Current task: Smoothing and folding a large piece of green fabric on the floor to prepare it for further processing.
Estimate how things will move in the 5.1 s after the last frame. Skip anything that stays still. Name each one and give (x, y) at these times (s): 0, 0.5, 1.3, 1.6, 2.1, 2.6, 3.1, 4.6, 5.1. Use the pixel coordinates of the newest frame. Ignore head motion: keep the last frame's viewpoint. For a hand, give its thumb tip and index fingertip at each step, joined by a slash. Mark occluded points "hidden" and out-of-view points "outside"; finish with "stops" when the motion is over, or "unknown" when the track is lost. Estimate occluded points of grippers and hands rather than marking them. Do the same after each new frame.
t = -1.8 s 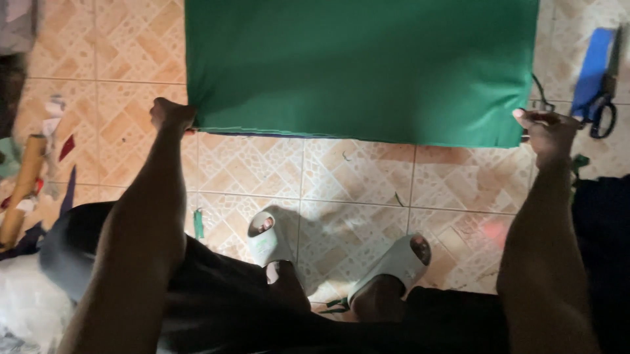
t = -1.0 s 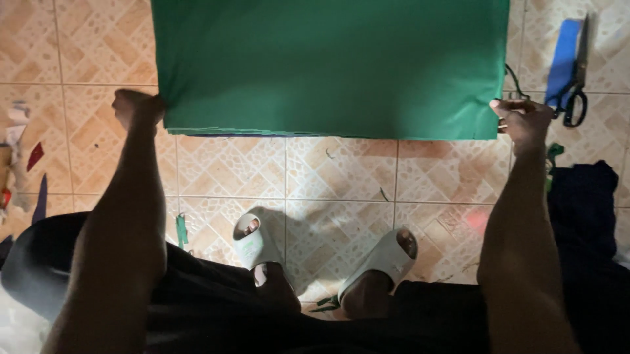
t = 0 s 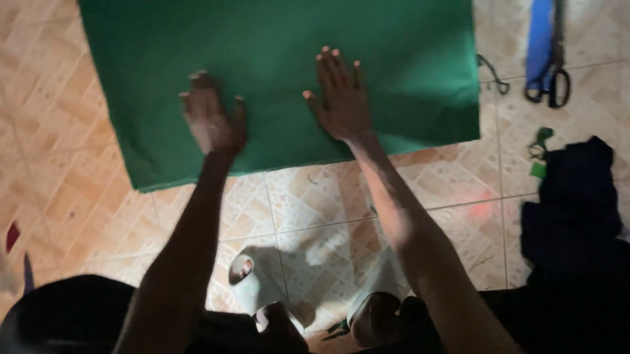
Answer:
folded dark green fabric panel: (285, 79) (277, 61) (303, 63) (302, 42) (276, 6) outside outside outside outside
left hand: (237, 99)/(209, 76) (339, 84)/(323, 55) (127, 141)/(103, 155) (305, 79)/(282, 50) (348, 72)/(335, 42) (349, 71)/(335, 45) outside outside unknown
right hand: (306, 92)/(319, 55) (469, 92)/(480, 87) (352, 61)/(370, 33) (357, 60)/(373, 29) (449, 1)/(461, 18) outside outside outside outside

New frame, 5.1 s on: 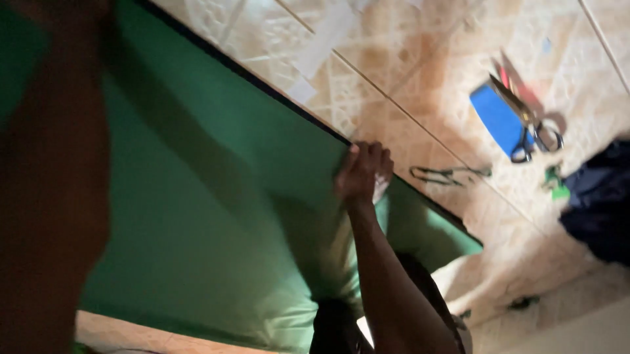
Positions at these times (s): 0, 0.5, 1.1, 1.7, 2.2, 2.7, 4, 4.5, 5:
folded dark green fabric panel: (207, 187) (215, 203) (299, 243) (347, 244) (375, 256) (374, 252) (372, 256) stops
right hand: (352, 147)/(353, 151) (349, 152)/(354, 152) (401, 181)/(401, 186) (479, 221)/(476, 221) (483, 221)/(485, 219) stops

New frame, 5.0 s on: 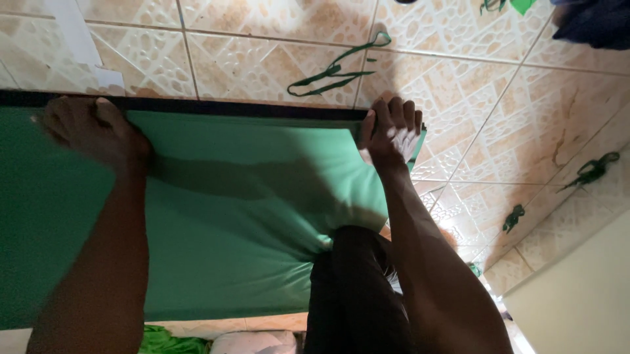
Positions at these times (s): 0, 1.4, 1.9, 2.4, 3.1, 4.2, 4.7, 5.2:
folded dark green fabric panel: (217, 216) (232, 192) (241, 207) (263, 150) (254, 148) (60, 247) stops
right hand: (371, 110)/(377, 109) (367, 124)/(372, 122) (368, 113)/(377, 111) (364, 172)/(372, 168) (398, 114)/(418, 111) outside outside outside

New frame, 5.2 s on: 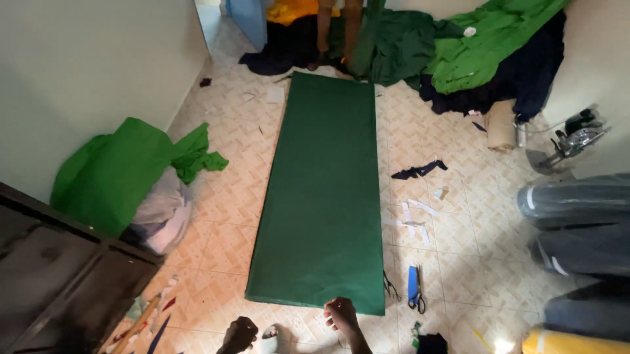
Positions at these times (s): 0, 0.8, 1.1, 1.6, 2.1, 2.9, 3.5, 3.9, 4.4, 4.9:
long green fabric sheet with white tag: (367, 39) (367, 39) (367, 39) (367, 39) (367, 39) (367, 39) (362, 165) (340, 156) (340, 149) (330, 189)
left hand: (253, 331)/(256, 332) (271, 306)/(276, 311) (282, 298)/(287, 303) (297, 263)/(299, 270) (331, 235)/(347, 242) (271, 229)/(279, 222) (375, 208)/(364, 204) (324, 208)/(320, 214) (327, 225)/(326, 225) (255, 231)/(249, 230)
right hand: (326, 310)/(322, 308) (330, 277)/(328, 278) (343, 263)/(340, 265) (334, 241)/(335, 237) (341, 226)/(336, 223) (353, 223)/(345, 222) (368, 178)/(352, 186) (354, 217)/(355, 217) (329, 211)/(334, 216) (402, 253)/(395, 256)

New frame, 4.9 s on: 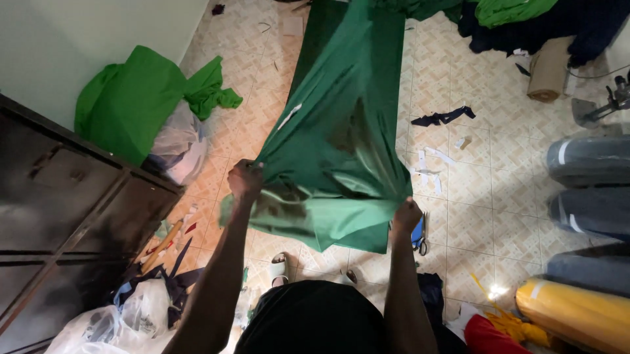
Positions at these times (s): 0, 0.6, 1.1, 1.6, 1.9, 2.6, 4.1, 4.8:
long green fabric sheet with white tag: (340, 128) (354, 79) (355, 103) (355, 120) (360, 107) (386, 112) (369, 111) (375, 104)
left hand: (262, 166)/(256, 165) (353, 197)/(352, 182) (328, 203)/(321, 205) (308, 183)/(310, 173) (329, 176)/(338, 169) (316, 177)/(322, 173) (359, 150)/(356, 145) (383, 157)/(372, 156)
right hand: (409, 198)/(402, 201) (353, 169)/(355, 174) (354, 183)/(359, 184) (364, 193)/(361, 188) (369, 186)/(375, 182) (442, 189)/(441, 189) (367, 208)/(363, 220) (348, 217)/(353, 222)

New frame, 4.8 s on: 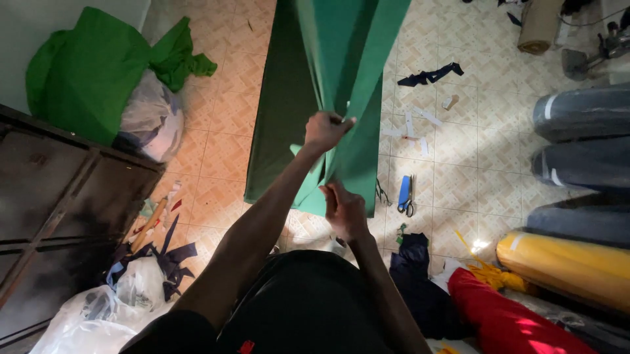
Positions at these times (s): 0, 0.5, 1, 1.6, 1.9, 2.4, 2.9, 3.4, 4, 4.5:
long green fabric sheet with white tag: (346, 64) (335, 86) (343, 89) (328, 91) (323, 93) (324, 105) (321, 114) (328, 119) (331, 104) (335, 101)
left hand: (356, 123)/(345, 123) (329, 108)/(322, 124) (296, 149)/(269, 131) (343, 164)/(335, 170) (312, 141)/(310, 153) (284, 185)/(271, 197) (230, 172)/(227, 171) (237, 178)/(233, 178) (335, 179)/(329, 177) (330, 175)/(331, 170)
right hand: (319, 190)/(325, 194) (332, 184)/(338, 187) (382, 194)/(375, 207) (311, 188)/(320, 180) (330, 193)/(338, 188) (354, 194)/(354, 190) (412, 185)/(413, 185) (414, 188)/(418, 188) (330, 196)/(335, 191) (333, 188)/(337, 183)

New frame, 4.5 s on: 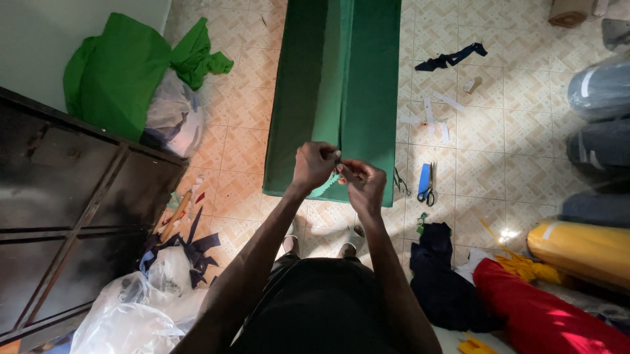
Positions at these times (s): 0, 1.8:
long green fabric sheet with white tag: (337, 79) (291, 79)
right hand: (337, 166)/(341, 161) (336, 158)/(316, 170)

